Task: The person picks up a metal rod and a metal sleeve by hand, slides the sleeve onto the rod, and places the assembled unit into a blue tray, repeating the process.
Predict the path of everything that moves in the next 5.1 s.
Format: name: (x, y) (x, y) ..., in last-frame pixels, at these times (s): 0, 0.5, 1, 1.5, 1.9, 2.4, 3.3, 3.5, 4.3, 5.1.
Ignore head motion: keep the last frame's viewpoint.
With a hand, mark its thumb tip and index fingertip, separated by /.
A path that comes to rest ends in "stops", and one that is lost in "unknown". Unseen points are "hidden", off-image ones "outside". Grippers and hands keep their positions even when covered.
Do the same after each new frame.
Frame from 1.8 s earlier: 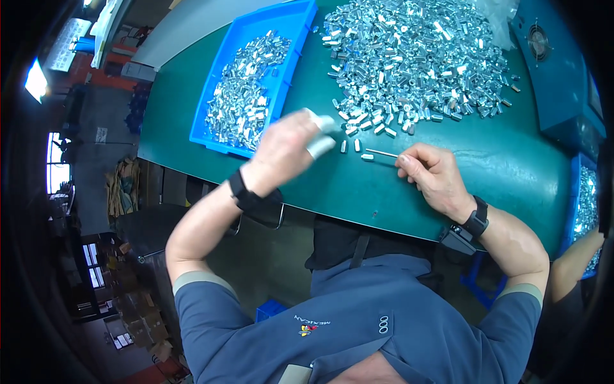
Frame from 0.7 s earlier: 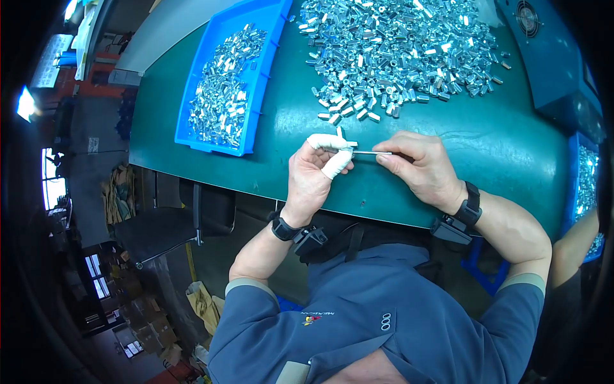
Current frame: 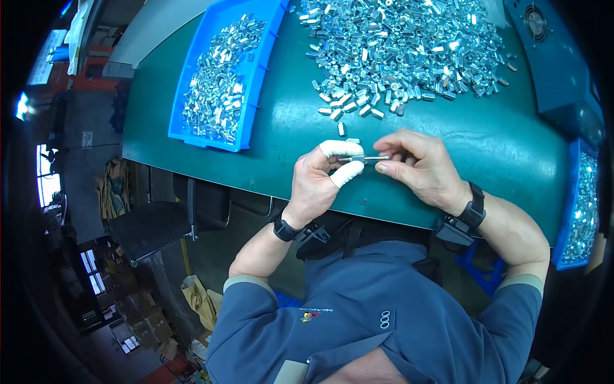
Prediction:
thin metal rod: (370, 158) (373, 158) (369, 143) (366, 136) (364, 142) (379, 152) (368, 138) (365, 138) (370, 147) (370, 130)
metal sleeve: (324, 110) (324, 110) (324, 110) (331, 126) (345, 143) (368, 155) hidden hidden hidden hidden
metal sleeve: (341, 129) (341, 129) (341, 129) (341, 129) (341, 129) (341, 129) (341, 129) (340, 135) (361, 148) hidden
left hand: (358, 167)/(356, 148) (363, 164)/(361, 153) (224, 102)/(210, 87) (325, 134)/(325, 124) (342, 146)/(342, 136) (363, 159)/(364, 150) (308, 129)/(318, 106) (327, 136)/(338, 126) (358, 151)/(359, 144) (243, 104)/(238, 95)
right hand: (381, 162)/(380, 157) (381, 155)/(390, 163) (390, 135)/(394, 156) (388, 139)/(388, 142) (384, 147)/(386, 148) (385, 145)/(391, 162) (389, 135)/(390, 154) (385, 138)/(388, 151) (382, 148)/(389, 157) (392, 130)/(390, 151)

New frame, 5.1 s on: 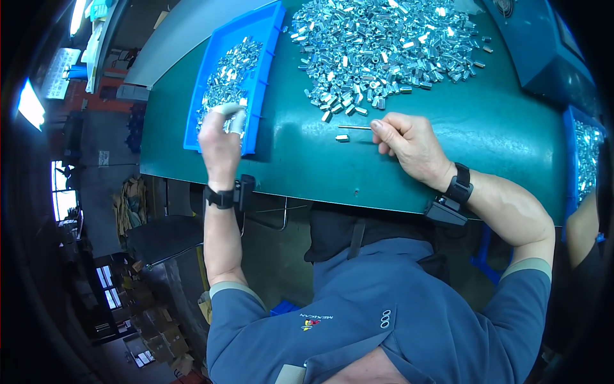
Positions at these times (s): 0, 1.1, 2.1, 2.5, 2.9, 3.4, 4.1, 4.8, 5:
thin metal rod: (355, 127) (364, 135) (354, 132) (353, 134) (356, 133) (359, 142) (357, 134) stops
metal sleeve: (342, 137) (356, 136) hidden hidden hidden hidden hidden hidden hidden
metal sleeve: (326, 116) hidden (324, 115) (336, 124) (337, 135) (348, 143) hidden hidden hidden
metal sleeve: hidden hidden hidden hidden hidden hidden hidden (328, 117) (334, 132)
left hand: (248, 114)/(243, 107) (355, 142)/(353, 134) (327, 124)/(325, 110) (334, 130)/(333, 115) (336, 137)/(333, 125) (353, 147)/(351, 135) (274, 115)/(268, 107) (326, 126)/(323, 113) (339, 138)/(338, 126)
right hand: (374, 124)/(377, 144) (369, 136)/(377, 149) (371, 129)/(376, 147) (370, 133)/(375, 146) (372, 131)/(370, 136) (368, 140)/(370, 146) (372, 125)/(378, 148) (372, 128)/(374, 144) (370, 131)/(374, 143)

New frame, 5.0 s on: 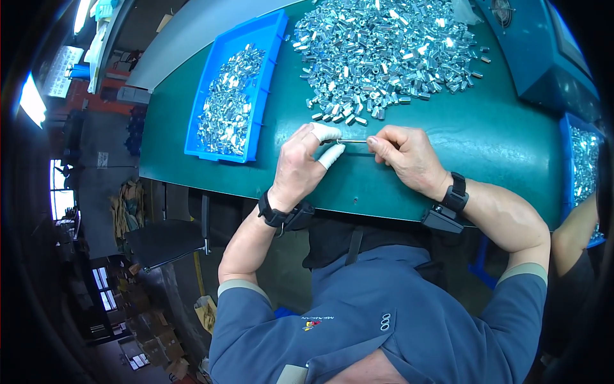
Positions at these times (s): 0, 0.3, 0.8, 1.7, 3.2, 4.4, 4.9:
thin metal rod: (354, 141) (358, 146) (363, 146) (352, 149) (366, 149) (359, 136) (363, 140)
metal sleeve: (334, 141) (345, 147) (357, 149) hidden hidden hidden hidden
metal sleeve: (317, 116) (317, 116) (317, 116) (317, 116) (361, 150) hidden hidden
metal sleeve: hidden hidden hidden hidden hidden (336, 133) (341, 145)
left hand: (339, 148)/(338, 136) (345, 154)/(345, 143) (359, 156)/(360, 146) (315, 125)/(316, 109) (360, 154)/(360, 144) (331, 140)/(332, 128) (340, 151)/(344, 137)
right hand: (370, 141)/(373, 152) (369, 146)/(373, 152) (368, 146)/(374, 159) (368, 144)/(372, 152) (369, 143)/(376, 160) (375, 134)/(376, 142) (379, 133)/(378, 139)

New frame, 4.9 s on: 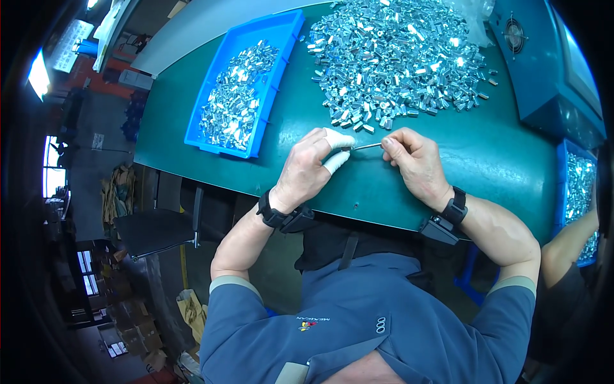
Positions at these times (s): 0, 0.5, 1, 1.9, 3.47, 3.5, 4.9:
thin metal rod: (368, 146) (375, 149) (368, 158) (368, 164) (347, 169) (351, 169) (349, 159)
metal sleeve: (346, 149) (364, 152) (357, 160) (361, 164) (340, 170) (342, 169) hidden
left hand: (345, 155)/(350, 142) (359, 161)/(365, 149) (351, 160)/(356, 153) (360, 167)/(363, 155) (345, 173)/(342, 164) (342, 174)/(339, 165) (346, 126)/(346, 113)
right hand: (385, 141)/(382, 147) (385, 144)/(384, 152) (378, 157)/(383, 172) (374, 166)/(376, 163) (357, 166)/(361, 170) (352, 168)/(356, 169) (367, 153)/(368, 168)

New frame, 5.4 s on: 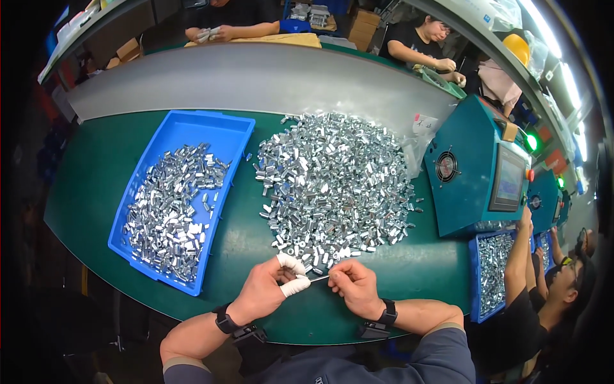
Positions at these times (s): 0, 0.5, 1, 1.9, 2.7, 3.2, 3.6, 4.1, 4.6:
thin metal rod: (319, 278) (324, 279) (327, 273) (321, 278) (314, 260) (303, 269) (300, 277) (307, 285) (302, 284)
metal sleeve: hidden hidden hidden hidden hidden (283, 270) (280, 275) (300, 286) (286, 287)
left hand: (306, 284)/(301, 273) (309, 287)/(309, 281) (311, 283)/(312, 272) (311, 282)/(314, 271) (252, 261)/(254, 245) (277, 276)/(280, 268) (278, 278)/(281, 271) (298, 290)/(300, 284) (284, 291)/(286, 286)
right hand: (333, 273)/(330, 273) (341, 271)/(336, 273) (340, 264)/(335, 275) (329, 272)/(328, 287) (333, 257)/(326, 273) (316, 272)/(317, 278) (316, 278)/(318, 281) (313, 284)/(317, 292) (316, 279)/(317, 292)

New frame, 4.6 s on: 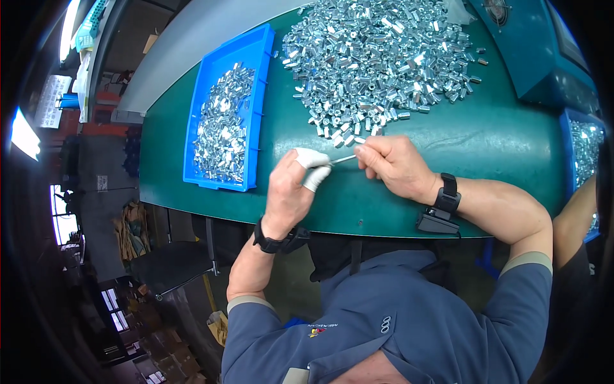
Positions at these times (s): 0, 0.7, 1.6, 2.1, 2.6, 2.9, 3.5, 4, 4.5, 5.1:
metal sleeve: hidden (310, 147) (325, 156) (334, 161) (338, 164) hidden hidden hidden hidden hidden
metal sleeve: hidden hidden hidden hidden hidden hidden (312, 123) (310, 137) (322, 154) (343, 161)
left hand: (328, 170)/(325, 162) (306, 155)/(314, 135) (327, 164)/(328, 151) (337, 166)/(335, 155) (343, 170)/(338, 160) (245, 138)/(238, 128) (311, 131)/(306, 122) (308, 143)/(307, 134) (322, 161)/(322, 150) (346, 170)/(344, 157)

